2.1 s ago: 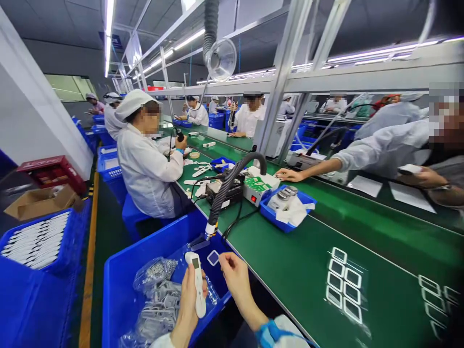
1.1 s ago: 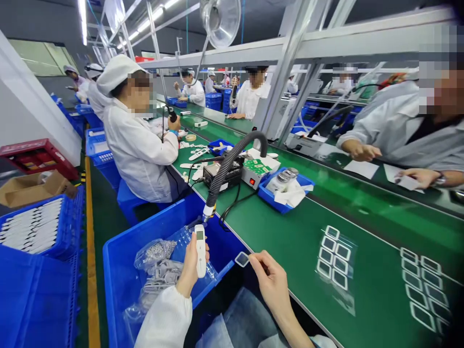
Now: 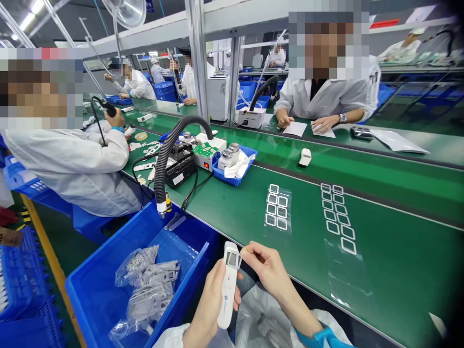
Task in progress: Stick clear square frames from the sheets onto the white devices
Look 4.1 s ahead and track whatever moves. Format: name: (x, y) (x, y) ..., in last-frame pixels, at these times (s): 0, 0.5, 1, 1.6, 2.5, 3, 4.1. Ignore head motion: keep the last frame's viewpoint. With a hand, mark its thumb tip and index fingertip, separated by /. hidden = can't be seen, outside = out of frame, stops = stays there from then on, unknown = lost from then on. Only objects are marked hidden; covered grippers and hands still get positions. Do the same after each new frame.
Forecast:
white handheld thermometer: (228, 284) (230, 283) (234, 282) (273, 274) (392, 173) (313, 99) (313, 99)
clear square frame with white border: (233, 259) (235, 259) (238, 257) (280, 269) hidden hidden hidden
clear sheet of square frames: (277, 209) (277, 209) (277, 209) (277, 209) (278, 216) (278, 219) (275, 213)
left hand: (225, 258)/(239, 274) (229, 257)/(239, 268) (232, 255)/(243, 271) (282, 280)/(280, 278) (278, 183)/(280, 188) (281, 186)/(283, 189) (276, 187)/(269, 183)
right hand: (242, 250)/(245, 262) (244, 256)/(238, 260) (253, 261)/(243, 248) (292, 273)/(281, 258) (384, 174)/(391, 183) (288, 188)/(288, 193) outside

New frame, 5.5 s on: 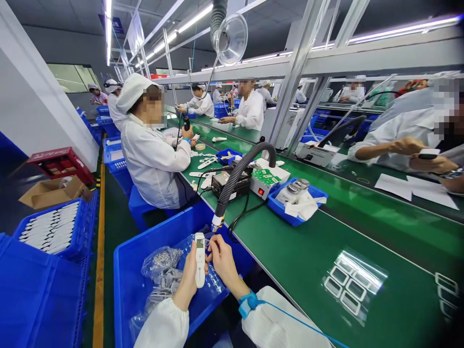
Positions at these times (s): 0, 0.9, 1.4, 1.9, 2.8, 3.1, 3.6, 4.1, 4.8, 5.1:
white handheld thermometer: hidden (263, 327) outside outside outside outside outside outside outside outside
clear square frame with white border: (208, 245) (310, 331) outside outside outside outside hidden hidden hidden hidden
clear square frame with white border: (362, 278) (362, 278) (362, 278) (362, 278) (362, 278) (362, 278) (362, 278) (362, 278) (368, 274) (376, 274)
right hand: (210, 240)/(210, 245) (315, 318)/(316, 337) outside outside outside outside outside outside (390, 271)/(380, 275) (410, 285)/(395, 285)

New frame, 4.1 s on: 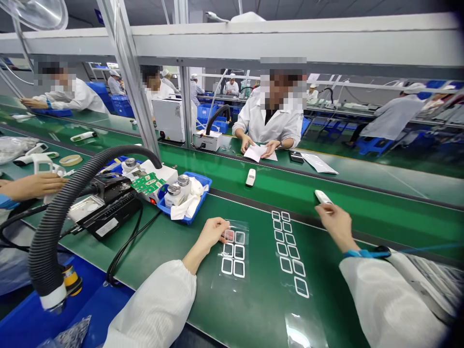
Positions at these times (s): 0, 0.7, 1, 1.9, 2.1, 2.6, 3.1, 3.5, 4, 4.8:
white handheld thermometer: (325, 201) (255, 131) stops
white handheld thermometer: (412, 274) (412, 274) (412, 274) (352, 267) (269, 285) outside outside (72, 341) outside outside
clear square frame with white border: (240, 237) (240, 237) (240, 237) (386, 261) (282, 266) (143, 316) (66, 320) (98, 310) (169, 336) outside
left hand: (233, 221)/(229, 229) (231, 222)/(229, 228) (231, 222)/(228, 228) (233, 238)/(229, 231) (252, 289)/(244, 264) (103, 343)/(133, 340) outside/(63, 338) (37, 329)/(86, 313) outside outside
right hand: (313, 209)/(315, 212) (245, 231)/(243, 235) (250, 240)/(246, 243) (373, 293)/(396, 269) (292, 316)/(294, 289) (145, 330)/(144, 332) (54, 320)/(65, 321) (91, 310)/(100, 316) (165, 331)/(178, 338) outside

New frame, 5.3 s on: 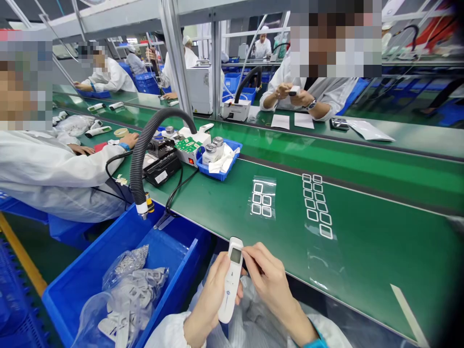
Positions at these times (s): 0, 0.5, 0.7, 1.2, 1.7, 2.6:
white handheld thermometer: (231, 279) (236, 279) (242, 279) (271, 263) (283, 254) (340, 163)
clear square frame with white border: (236, 255) (240, 255) (251, 258) (284, 257) (294, 251) hidden
left hand: (231, 253)/(238, 262) (247, 258)/(246, 268) (259, 265)/(253, 273) (290, 269)/(281, 270) (295, 262)/(293, 263) (246, 218)/(240, 211)
right hand: (247, 255)/(239, 252) (254, 246)/(246, 242) (253, 245)/(247, 244) (294, 268)/(281, 248) (299, 235)/(288, 239) (344, 175)/(348, 175)

